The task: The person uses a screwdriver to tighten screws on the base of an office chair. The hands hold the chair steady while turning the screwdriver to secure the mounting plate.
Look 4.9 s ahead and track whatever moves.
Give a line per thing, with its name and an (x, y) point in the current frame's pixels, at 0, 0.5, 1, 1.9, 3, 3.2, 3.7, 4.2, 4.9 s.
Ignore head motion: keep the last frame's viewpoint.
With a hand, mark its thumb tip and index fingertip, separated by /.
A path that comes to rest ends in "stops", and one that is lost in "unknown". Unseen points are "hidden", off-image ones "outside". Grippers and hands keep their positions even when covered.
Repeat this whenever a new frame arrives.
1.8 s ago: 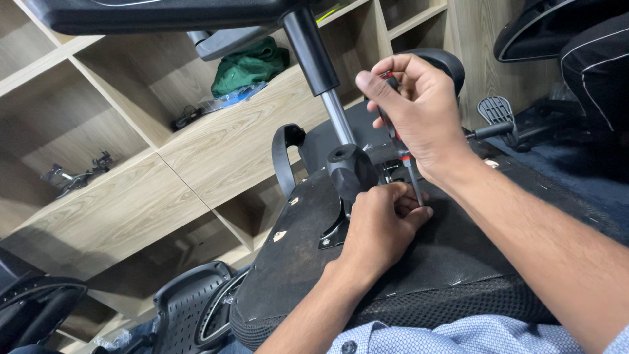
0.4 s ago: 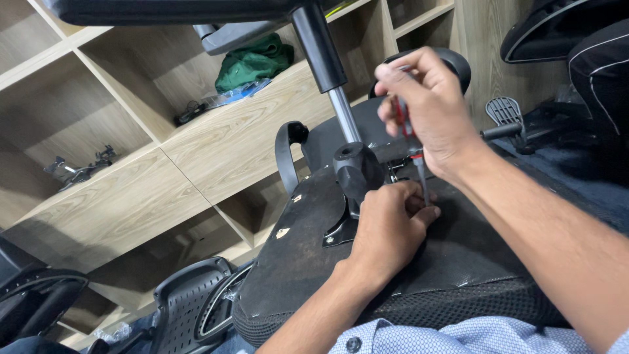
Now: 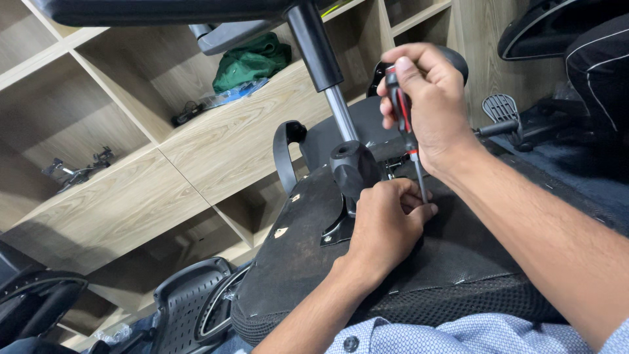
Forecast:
right hand: (399, 57)/(384, 62) (372, 70)/(371, 69) (364, 81)/(373, 76) (372, 69)/(364, 74) (366, 74)/(368, 76) (369, 73)/(367, 75) (371, 70)/(369, 75) (389, 62)/(384, 70) (390, 63)/(377, 73)

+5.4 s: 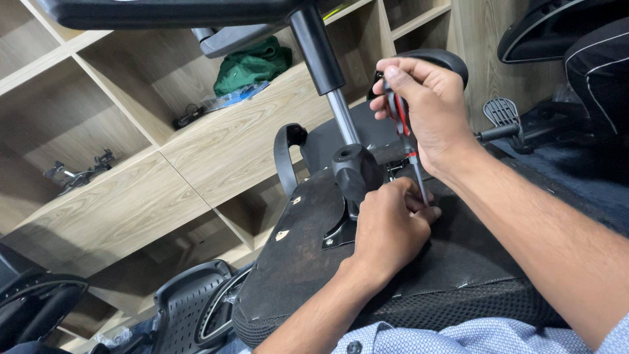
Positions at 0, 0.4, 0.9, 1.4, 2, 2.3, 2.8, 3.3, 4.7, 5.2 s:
right hand: (390, 68)/(377, 69) (370, 79)/(377, 78) (384, 74)/(377, 76) (403, 64)/(387, 69) (391, 69)/(381, 72) (394, 67)/(388, 74) (406, 64)/(389, 70) (395, 66)/(385, 68) (389, 70)/(385, 73) (397, 65)/(383, 69)

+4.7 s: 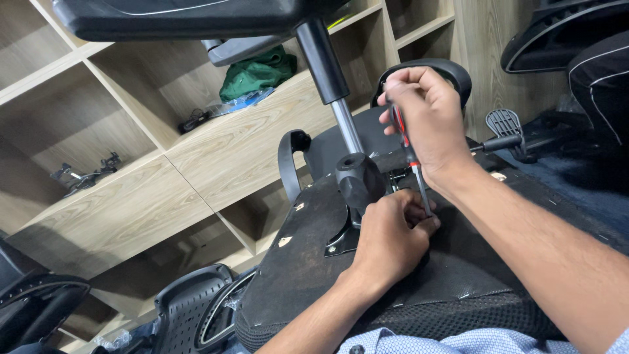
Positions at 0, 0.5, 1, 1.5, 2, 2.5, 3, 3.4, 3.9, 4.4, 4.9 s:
right hand: (392, 83)/(388, 86) (400, 78)/(387, 82) (382, 87)/(377, 85) (373, 94)/(377, 87) (374, 93)/(383, 88) (385, 84)/(380, 89) (400, 76)/(389, 81) (382, 86)/(385, 86) (371, 90)/(383, 83) (391, 78)/(389, 86) (400, 76)/(391, 81)

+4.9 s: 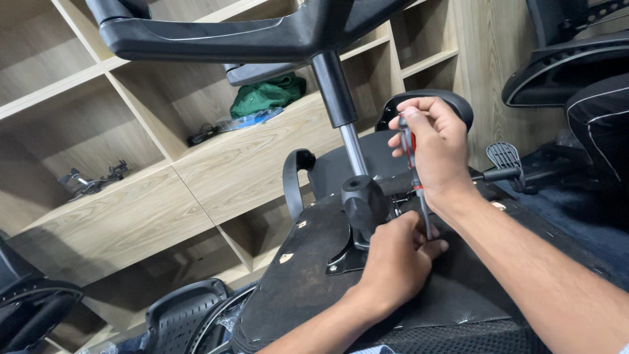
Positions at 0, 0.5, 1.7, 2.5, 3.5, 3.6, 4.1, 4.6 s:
right hand: (408, 108)/(399, 112) (397, 115)/(390, 112) (393, 113)/(389, 114) (399, 113)/(393, 115) (390, 118)/(392, 116) (397, 113)/(394, 112) (388, 121)/(395, 114) (395, 115)/(392, 115)

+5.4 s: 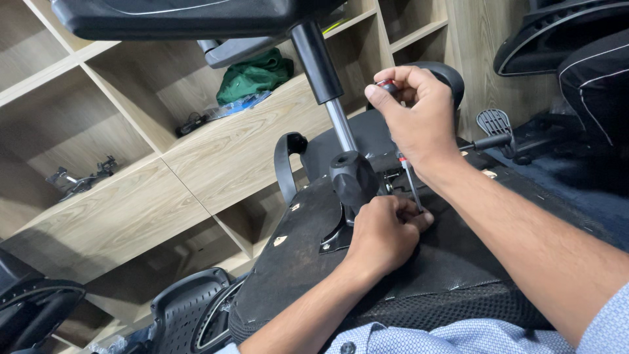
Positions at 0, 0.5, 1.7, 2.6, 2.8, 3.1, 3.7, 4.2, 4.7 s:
right hand: (370, 90)/(376, 81) (374, 84)/(380, 84) (370, 80)/(378, 79) (391, 76)/(383, 79) (392, 77)/(386, 83) (381, 80)/(384, 79) (380, 80)/(380, 81) (383, 78)/(388, 80) (400, 73)/(392, 79)

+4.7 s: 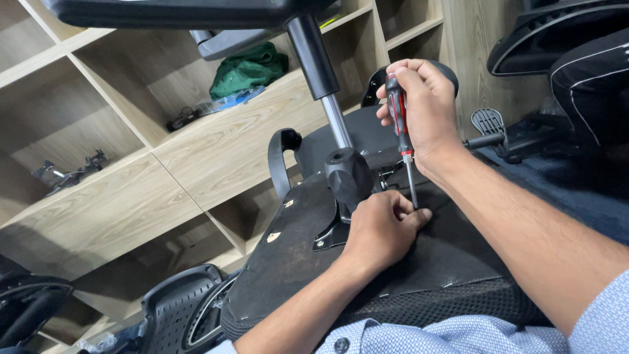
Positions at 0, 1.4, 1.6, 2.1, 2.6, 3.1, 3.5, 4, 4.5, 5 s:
left hand: (426, 214)/(408, 220) (426, 213)/(418, 214) (427, 212)/(415, 213) (427, 213)/(423, 212) (430, 215)/(416, 218) (429, 214)/(412, 224) (426, 215)/(415, 217) (428, 215)/(412, 223) (428, 214)/(413, 218) (424, 215)/(416, 216)
right hand: (398, 70)/(390, 75) (380, 73)/(385, 73) (382, 77)/(385, 75) (371, 73)/(378, 72) (387, 69)/(373, 74) (384, 73)/(380, 76) (381, 74)/(380, 75) (390, 69)/(384, 70) (384, 72)/(381, 73) (380, 71)/(381, 73)

